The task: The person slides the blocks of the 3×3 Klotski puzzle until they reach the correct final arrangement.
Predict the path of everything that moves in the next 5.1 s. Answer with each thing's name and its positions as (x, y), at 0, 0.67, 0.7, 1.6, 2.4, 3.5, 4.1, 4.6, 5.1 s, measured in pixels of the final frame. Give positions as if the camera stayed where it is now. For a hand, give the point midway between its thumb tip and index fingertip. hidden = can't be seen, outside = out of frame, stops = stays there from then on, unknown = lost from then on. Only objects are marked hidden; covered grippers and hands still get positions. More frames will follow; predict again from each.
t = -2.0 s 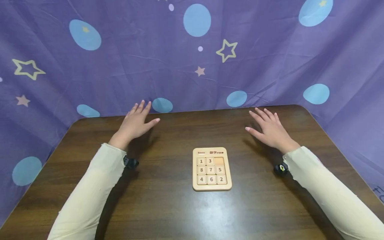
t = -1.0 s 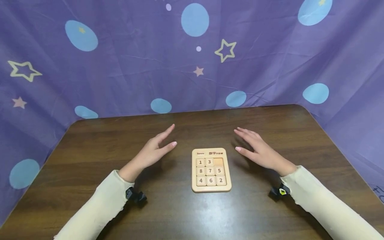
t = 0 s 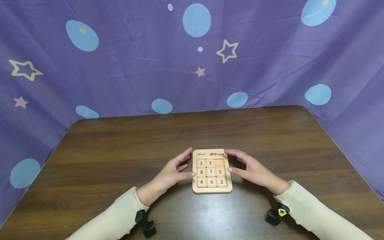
wooden tile number 5: (220, 172) (220, 172) (220, 172) (220, 172) (219, 168) (219, 163) stops
left hand: (189, 161) (191, 166) (191, 167) (192, 169) (192, 170) unknown
right hand: (222, 160) (219, 164) (219, 164) (218, 170) (217, 167) (216, 162) (217, 167) (216, 177) (217, 181)

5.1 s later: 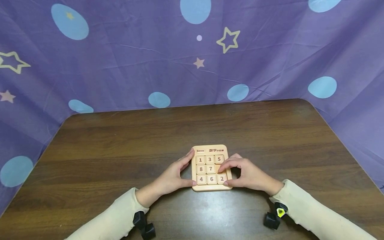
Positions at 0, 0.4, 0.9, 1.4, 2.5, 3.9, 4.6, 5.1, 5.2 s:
wooden tile number 2: (222, 179) (222, 177) (220, 171) (220, 169) hidden hidden hidden (221, 169) (221, 169)
wooden tile number 6: (212, 179) (212, 179) (212, 179) (212, 179) (212, 179) (212, 179) (218, 179) (222, 179) (222, 179)
right hand: (217, 179) (217, 177) (217, 171) (217, 169) (206, 180) (203, 180) (209, 180) (213, 180) (213, 180)

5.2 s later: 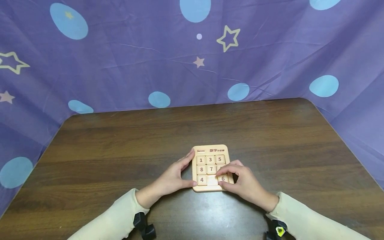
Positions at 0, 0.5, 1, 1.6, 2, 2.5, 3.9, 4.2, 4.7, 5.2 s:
wooden tile number 7: (211, 169) (211, 169) (211, 169) (212, 170) (212, 175) (212, 180) stops
right hand: (213, 180) (211, 172) (211, 171) (211, 171) (211, 176) (212, 179) (222, 169) (222, 169) (218, 168) (216, 168)

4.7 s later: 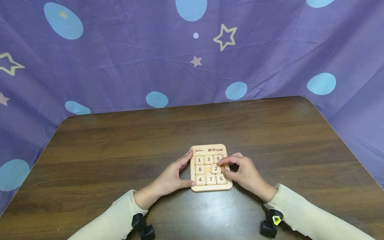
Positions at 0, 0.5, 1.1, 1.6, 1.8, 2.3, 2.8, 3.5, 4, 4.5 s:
wooden tile number 5: (218, 159) (218, 159) (218, 159) (218, 159) (218, 159) (218, 159) (218, 159) (219, 164) (219, 168) (220, 169)
right hand: (216, 168) (214, 168) (212, 169) (211, 168) (212, 165) (216, 159) (216, 159) (218, 163) (217, 167) (217, 167)

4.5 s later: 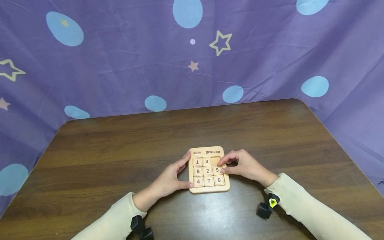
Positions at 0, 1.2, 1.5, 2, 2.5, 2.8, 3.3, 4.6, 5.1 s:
wooden tile number 3: (206, 161) (206, 161) (206, 161) (206, 161) (206, 161) (206, 161) (209, 161) (216, 162) (216, 162)
right hand: (215, 169) (202, 160) (201, 161) (199, 162) (198, 162) (198, 162) (201, 163) (205, 170) (206, 170)

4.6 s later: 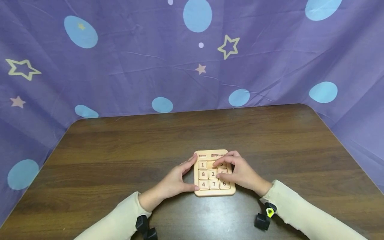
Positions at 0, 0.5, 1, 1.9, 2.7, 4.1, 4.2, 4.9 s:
wooden tile number 2: (213, 174) (213, 173) (213, 167) (212, 164) stops
right hand: (211, 172) (211, 172) (210, 168) (210, 164) (212, 162) (223, 172) stops

